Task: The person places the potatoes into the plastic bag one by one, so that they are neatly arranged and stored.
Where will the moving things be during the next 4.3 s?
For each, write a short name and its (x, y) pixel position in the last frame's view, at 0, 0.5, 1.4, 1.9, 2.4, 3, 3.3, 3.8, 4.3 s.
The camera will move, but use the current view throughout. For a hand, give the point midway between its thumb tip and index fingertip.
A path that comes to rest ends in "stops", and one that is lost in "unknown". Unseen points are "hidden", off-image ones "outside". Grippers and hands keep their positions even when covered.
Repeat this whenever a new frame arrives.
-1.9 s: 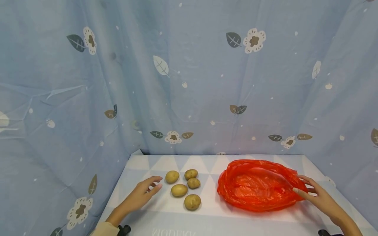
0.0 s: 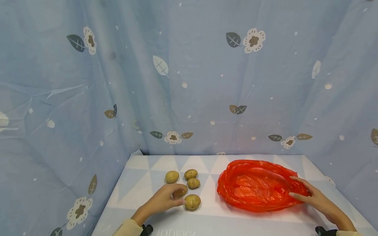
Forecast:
yellow potato: (193, 202) (193, 202) (193, 202) (194, 199) (201, 191) (218, 183) (229, 180) (248, 177) (264, 176)
left hand: (185, 197) (191, 202) (194, 205) (195, 201) (202, 194) (218, 186) (229, 182) (250, 180) (266, 177)

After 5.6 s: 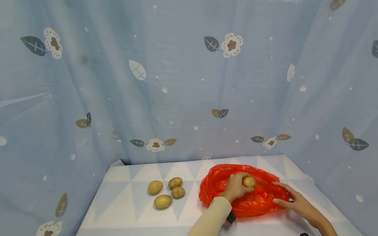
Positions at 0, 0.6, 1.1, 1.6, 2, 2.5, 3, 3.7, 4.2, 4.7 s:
left hand: (251, 183) (243, 189) (245, 190) (245, 180) (239, 177) (219, 177) (195, 177) (167, 192) (158, 200) (160, 203)

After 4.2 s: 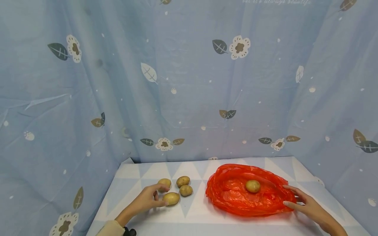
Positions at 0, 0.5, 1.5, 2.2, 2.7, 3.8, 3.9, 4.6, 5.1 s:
yellow potato: (171, 199) (171, 199) (171, 200) (172, 200) (178, 193) (197, 185) (199, 184) (218, 181) (235, 183)
left hand: (167, 196) (169, 200) (172, 202) (173, 201) (179, 195) (198, 187) (200, 186) (220, 183) (236, 185)

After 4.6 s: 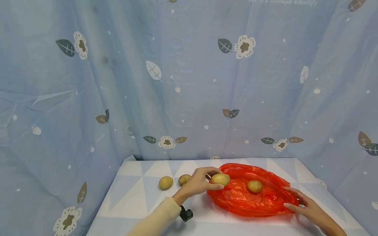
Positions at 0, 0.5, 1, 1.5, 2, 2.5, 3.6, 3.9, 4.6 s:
yellow potato: (220, 180) (237, 182) (249, 185) (258, 189) (260, 194) (259, 198) stops
left hand: (222, 181) (238, 184) (250, 186) (260, 190) (263, 195) (262, 199) (257, 188) (244, 183) (207, 183)

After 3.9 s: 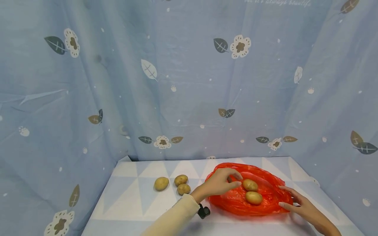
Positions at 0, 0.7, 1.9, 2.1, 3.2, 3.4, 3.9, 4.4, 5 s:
left hand: (240, 183) (203, 183) (165, 180) (162, 179) (161, 183) stops

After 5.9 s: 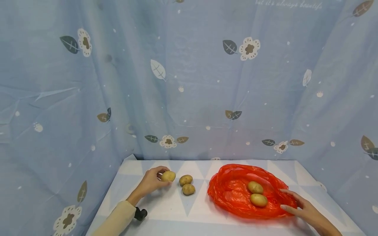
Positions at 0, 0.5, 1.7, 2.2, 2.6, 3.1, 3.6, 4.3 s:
yellow potato: (168, 177) (174, 176) (215, 177) (231, 177) (239, 178) (241, 181) stops
left hand: (169, 178) (175, 177) (216, 179) (233, 180) (240, 181) (241, 183) stops
right hand: (280, 196) (280, 196) (282, 197) (282, 197) (282, 197) (284, 198) (286, 201) (286, 202)

